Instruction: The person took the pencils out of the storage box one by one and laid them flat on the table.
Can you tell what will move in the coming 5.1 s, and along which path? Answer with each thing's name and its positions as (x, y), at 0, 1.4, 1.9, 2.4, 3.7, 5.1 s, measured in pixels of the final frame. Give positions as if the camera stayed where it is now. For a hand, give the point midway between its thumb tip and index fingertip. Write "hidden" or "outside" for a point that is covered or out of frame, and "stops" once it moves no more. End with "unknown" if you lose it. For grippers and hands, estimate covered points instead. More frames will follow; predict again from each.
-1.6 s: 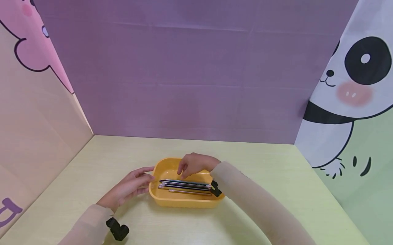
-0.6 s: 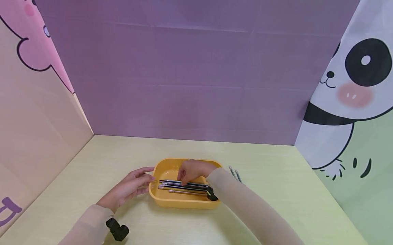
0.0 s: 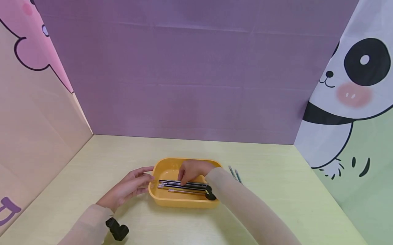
light blue pencil: (188, 182) (189, 179) (190, 176) (192, 173) (206, 169) (236, 171)
right hand: (176, 182) (179, 179) (179, 177) (180, 173) (193, 168) (222, 166)

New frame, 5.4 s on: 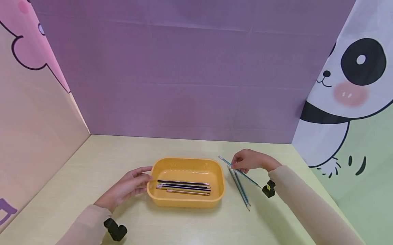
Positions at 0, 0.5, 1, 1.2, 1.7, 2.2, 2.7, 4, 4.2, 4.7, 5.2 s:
light blue pencil: (240, 171) (248, 176) (251, 180) (250, 181) (246, 187) stops
right hand: (226, 166) (234, 170) (238, 173) (238, 175) (237, 177) (237, 174) (235, 169) (221, 160) (217, 159) (208, 160) (200, 161)

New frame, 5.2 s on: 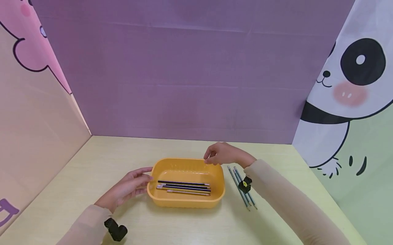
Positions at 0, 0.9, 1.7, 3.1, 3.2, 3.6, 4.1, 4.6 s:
right hand: (200, 161) (183, 167) (174, 173) (175, 184) (175, 184) (175, 184) (175, 182) (176, 179)

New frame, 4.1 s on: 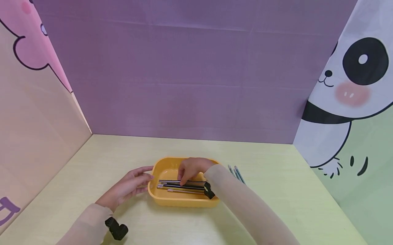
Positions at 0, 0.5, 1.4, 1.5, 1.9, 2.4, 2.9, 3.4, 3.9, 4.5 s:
black pencil with white eraser: (185, 181) (186, 178) (190, 174) (190, 173) (192, 170) (203, 168) (216, 168) (226, 169) (238, 170) (250, 172)
right hand: (176, 181) (176, 178) (179, 174) (180, 173) (182, 170) (192, 168) (205, 166) (214, 166) (225, 167) (237, 168)

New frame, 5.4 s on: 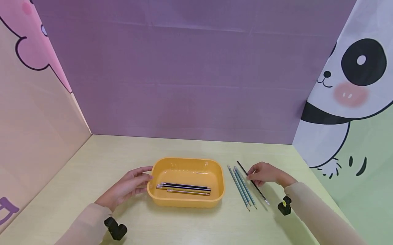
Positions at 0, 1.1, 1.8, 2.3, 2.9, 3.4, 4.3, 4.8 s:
black pencil with white eraser: (253, 182) (247, 189) stops
right hand: (240, 176) (239, 176) (235, 169) (230, 164) (220, 161) (209, 161) (193, 164) (185, 168)

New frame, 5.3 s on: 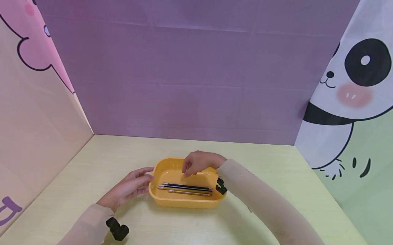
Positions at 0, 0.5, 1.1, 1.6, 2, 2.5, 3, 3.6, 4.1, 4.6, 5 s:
dark striped pencil with eraser: (187, 185) (187, 185) (187, 185) (187, 186) (187, 186) (188, 185) (189, 182) (191, 179) (192, 177) (197, 175) (205, 172)
right hand: (179, 174) (176, 178) (177, 184) (178, 186) (178, 186) (178, 185) (179, 182) (179, 179) (180, 177) (185, 175) (194, 173)

